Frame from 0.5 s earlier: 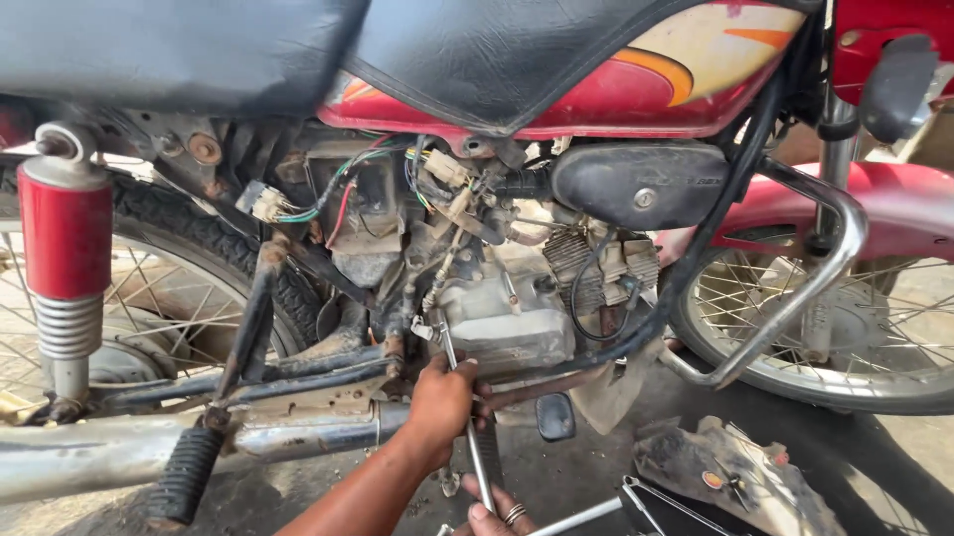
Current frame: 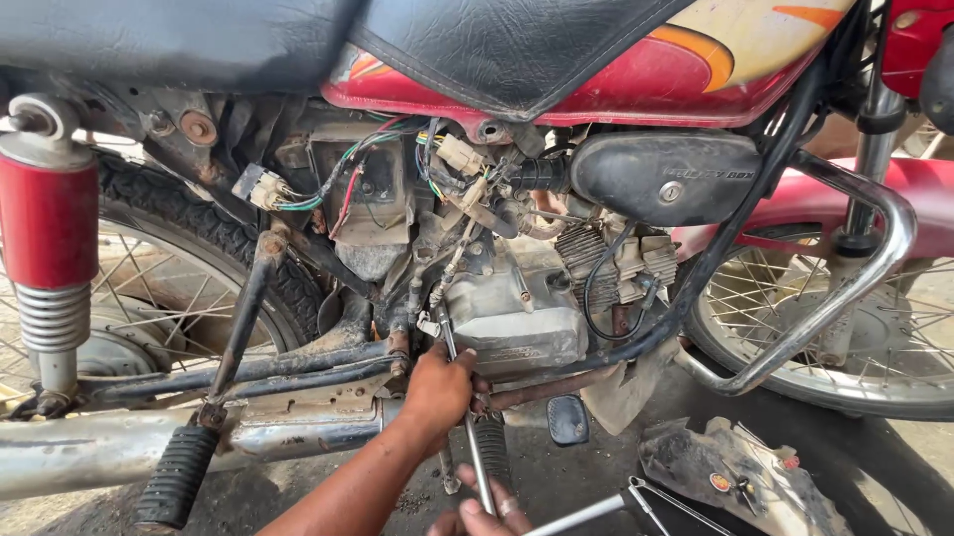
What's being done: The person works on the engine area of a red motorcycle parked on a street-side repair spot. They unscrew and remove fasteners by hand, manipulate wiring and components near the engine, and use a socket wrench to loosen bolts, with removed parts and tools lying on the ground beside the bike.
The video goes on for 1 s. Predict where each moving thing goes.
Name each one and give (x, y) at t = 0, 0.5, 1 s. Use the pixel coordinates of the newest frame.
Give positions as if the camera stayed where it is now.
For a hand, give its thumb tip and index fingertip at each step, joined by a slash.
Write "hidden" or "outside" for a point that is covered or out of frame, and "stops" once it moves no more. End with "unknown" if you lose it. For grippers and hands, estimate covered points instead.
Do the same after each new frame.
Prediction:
chrome T-handle socket wrench: (471, 429) (466, 430) (444, 406)
left hand: (471, 357)/(471, 358) outside/(603, 434) (495, 447)/(488, 449)

